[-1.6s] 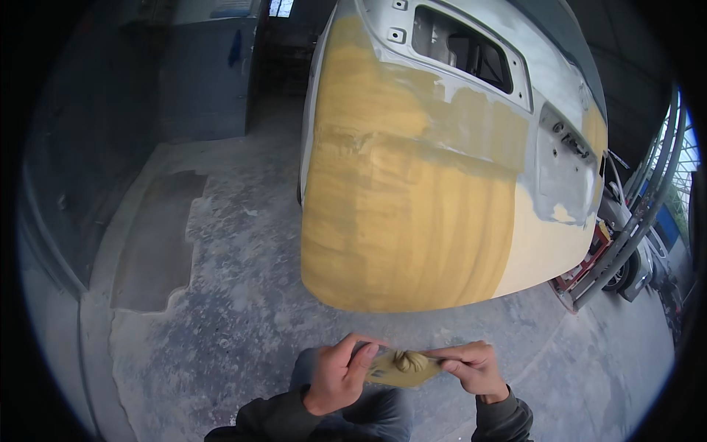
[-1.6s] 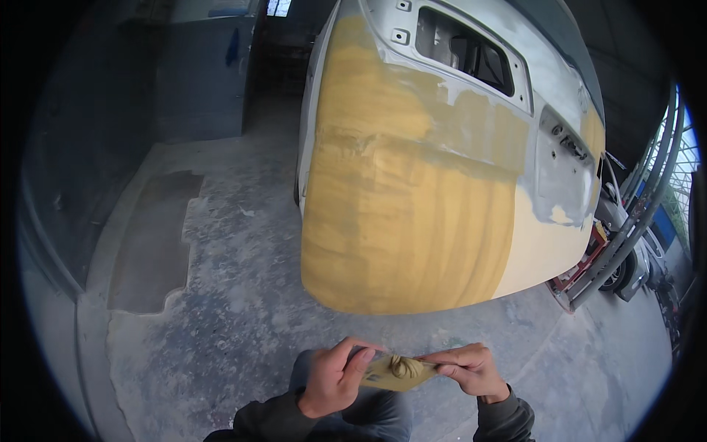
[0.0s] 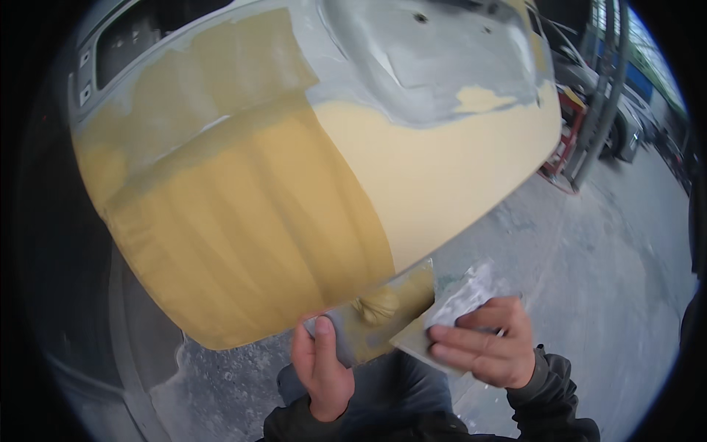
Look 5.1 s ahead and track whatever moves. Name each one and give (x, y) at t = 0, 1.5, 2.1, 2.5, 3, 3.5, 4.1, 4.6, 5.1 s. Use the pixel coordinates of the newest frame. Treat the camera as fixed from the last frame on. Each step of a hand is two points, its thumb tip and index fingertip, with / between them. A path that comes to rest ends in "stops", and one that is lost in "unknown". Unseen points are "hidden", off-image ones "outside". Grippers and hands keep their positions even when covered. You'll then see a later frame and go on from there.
scraper blade covered in yellow putty: (379, 313) (284, 365) (297, 361) (302, 360) (302, 362) (295, 373) (316, 360) (307, 373) (314, 367)
gray metal putty spreader: (451, 316) (371, 102) (386, 157) (403, 215) (400, 267) (408, 302) (436, 300) (394, 91) (427, 243)
left hand: (314, 324)/(332, 311) (221, 380)/(243, 380) (233, 372)/(253, 370) (238, 377)/(251, 366) (232, 377)/(249, 368) (232, 396)/(243, 380) (265, 369)/(277, 366) (245, 383)/(258, 381) (251, 372)/(264, 372)
right hand: (461, 343)/(441, 336) (365, 130)/(336, 117) (390, 188)/(361, 179) (401, 242)/(377, 231) (397, 292)/(375, 281) (403, 321)/(390, 306) (440, 303)/(421, 292) (393, 121)/(364, 109) (422, 272)/(406, 261)

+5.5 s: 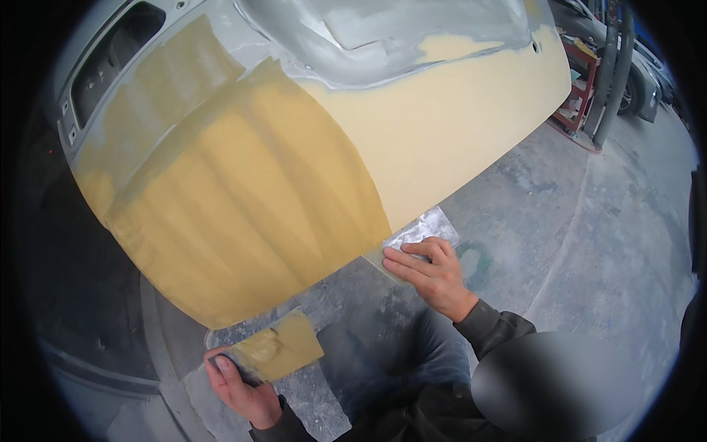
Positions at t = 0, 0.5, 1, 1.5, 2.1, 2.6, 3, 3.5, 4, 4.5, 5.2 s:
scraper blade covered in yellow putty: (274, 350) (373, 341) (353, 313) (267, 313) (256, 317) (263, 313) (271, 314) (276, 313) (280, 315) (275, 329) (286, 331)
gray metal putty spreader: (411, 245) (416, 316) (419, 306) (384, 161) (346, 71) (330, 62) (367, 95) (393, 152) (407, 214) (416, 248) (433, 252)
left hand: (214, 357)/(232, 356) (326, 332)/(333, 328) (307, 305)/(320, 301) (213, 333)/(224, 319) (205, 330)/(220, 324) (212, 326)/(223, 314) (218, 327)/(226, 312) (221, 326)/(230, 313) (222, 326)/(233, 313) (215, 343)/(233, 335) (235, 337)/(247, 326)
right hand: (409, 271)/(390, 259) (427, 319)/(406, 307) (420, 336)/(391, 332) (391, 195)/(362, 165) (345, 104)/(308, 93) (341, 97)/(309, 97) (377, 134)/(345, 129) (388, 192)/(364, 174) (396, 246)/(382, 232) (412, 275)/(394, 259) (438, 250)/(412, 243)

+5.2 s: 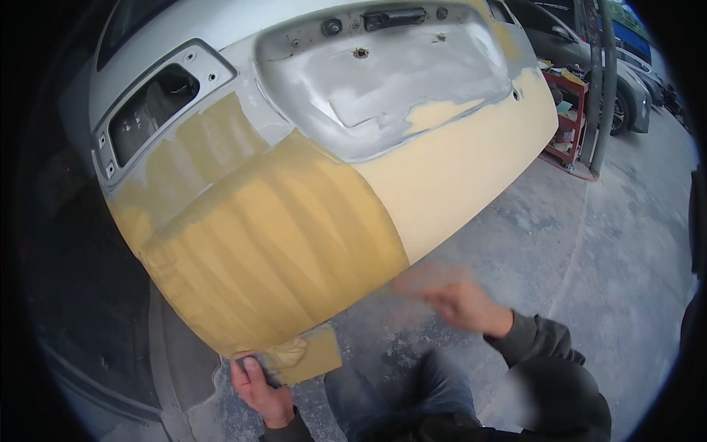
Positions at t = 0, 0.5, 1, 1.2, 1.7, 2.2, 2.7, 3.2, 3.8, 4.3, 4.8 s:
scraper blade covered in yellow putty: (297, 357) (300, 363) (309, 361) (308, 366) (338, 376) (276, 379) (264, 381) (266, 379) (257, 361) (244, 367) (246, 373)
gray metal putty spreader: (420, 291) (394, 172) (427, 248) (433, 262) (393, 360) (403, 199) (327, 191) (369, 211) (369, 216) (304, 177) (331, 112)
left hand: (253, 359)/(264, 351) (248, 363)/(261, 362) (253, 358)/(267, 359) (252, 364)/(266, 365) (279, 368)/(288, 366) (223, 379)/(239, 380) (215, 382)/(229, 376) (226, 381)/(233, 373) (204, 362)/(218, 355) (198, 370)/(208, 360) (201, 376)/(213, 368)
right hand: (425, 290)/(402, 284) (402, 199)/(379, 193) (424, 278)/(408, 265) (425, 290)/(411, 281) (402, 361)/(381, 350) (408, 167)/(400, 186) (345, 164)/(342, 188) (374, 198)/(368, 215) (382, 192)/(379, 212) (324, 153)/(323, 172) (338, 124)/(316, 115)

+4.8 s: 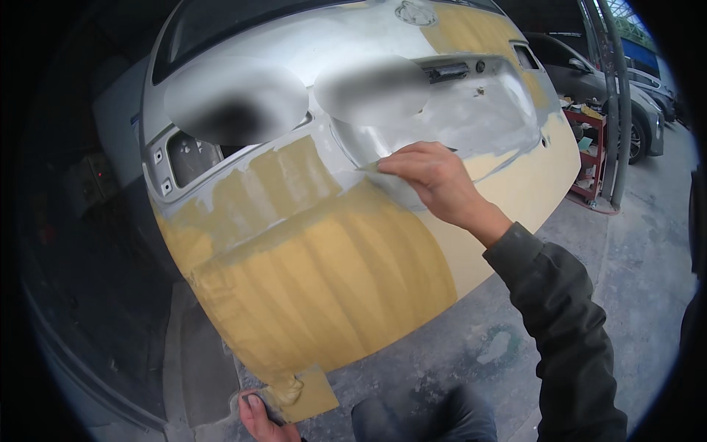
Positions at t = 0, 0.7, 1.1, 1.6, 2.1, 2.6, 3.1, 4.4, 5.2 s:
scraper blade covered in yellow putty: (295, 397) (295, 396) (297, 394) (297, 397) (328, 392) (404, 357) (443, 346) (365, 370) (369, 369)
gray metal putty spreader: (400, 162) (389, 161) (400, 152) (382, 152) (433, 210) (508, 339) (495, 344) (447, 214) (464, 258)
left hand: (248, 397)/(261, 390) (248, 396)/(260, 393) (251, 396)/(262, 394) (251, 398)/(261, 394) (277, 387)/(288, 377) (354, 361)/(358, 345) (407, 346)/(418, 343) (313, 380)/(316, 365) (317, 376)/(326, 365)
right hand: (405, 173)/(387, 164) (397, 193)/(372, 186) (405, 182)/(383, 174) (384, 182)/(365, 176) (426, 239)/(410, 227) (520, 316)/(508, 317) (493, 370)/(478, 360) (441, 233)/(427, 221) (466, 280)/(446, 271)

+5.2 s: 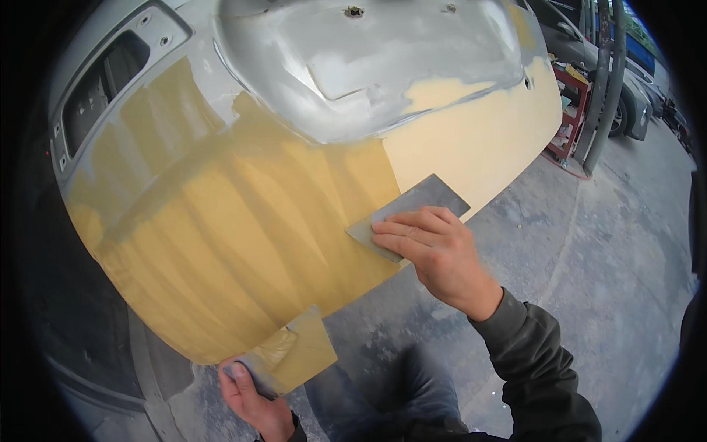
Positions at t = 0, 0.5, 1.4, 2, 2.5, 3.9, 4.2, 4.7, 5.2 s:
scraper blade covered in yellow putty: (288, 356) (292, 361) (280, 366) (280, 359) (285, 355) (275, 364) (278, 360) (287, 352) (294, 351)
gray metal putty spreader: (408, 218) (409, 270) (419, 140) (418, 142) (425, 204) (442, 126) (439, 129) (445, 176) (452, 225)
left hand: (229, 368)/(240, 352) (230, 372)/(245, 361) (222, 381)/(237, 373) (223, 373)/(234, 362) (225, 367)/(229, 348) (220, 381)/(232, 365) (223, 374)/(233, 356) (231, 365)/(234, 346) (236, 364)/(247, 352)
right hand: (409, 246)/(381, 235) (404, 297)/(388, 285) (416, 162)/(394, 146) (418, 167)/(394, 156) (426, 232)/(403, 220) (439, 147)/(420, 132) (439, 153)/(418, 138) (447, 202)/(426, 188) (446, 252)/(434, 238)

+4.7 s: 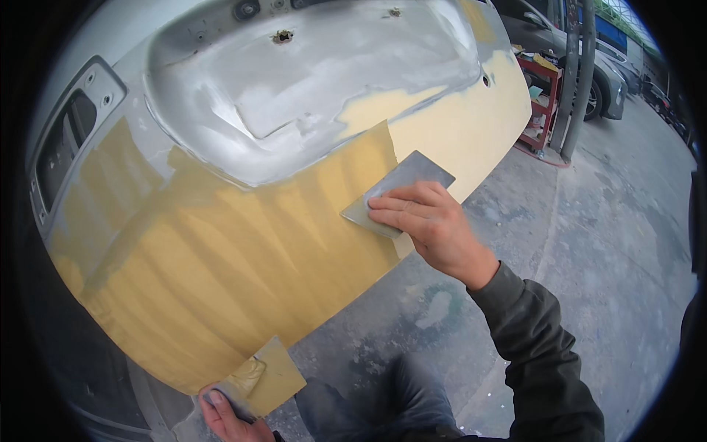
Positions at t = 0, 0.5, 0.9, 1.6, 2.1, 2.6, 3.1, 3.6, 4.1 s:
scraper blade covered in yellow putty: (262, 381) (267, 380) (262, 386) (255, 400) (258, 398) (263, 402) (349, 382) (310, 383) (313, 380)
gray metal putty spreader: (398, 194) (413, 244) (421, 275) (401, 275) (405, 274) (408, 294) (399, 362) (414, 104) (422, 134)
left hand: (210, 397)/(213, 378) (213, 396)/(224, 383) (207, 405)/(207, 381) (198, 413)/(210, 399) (203, 410)/(212, 397) (210, 409)/(219, 396) (295, 374)/(301, 370) (248, 388)/(261, 389) (252, 382)/(264, 383)
right hand: (403, 221)/(377, 210) (410, 271)/(394, 260) (419, 291)/(401, 284) (397, 297)/(384, 290) (401, 297)/(388, 291) (409, 309)/(395, 301) (414, 355)/(389, 348) (420, 115)/(401, 105) (422, 155)/(401, 145)

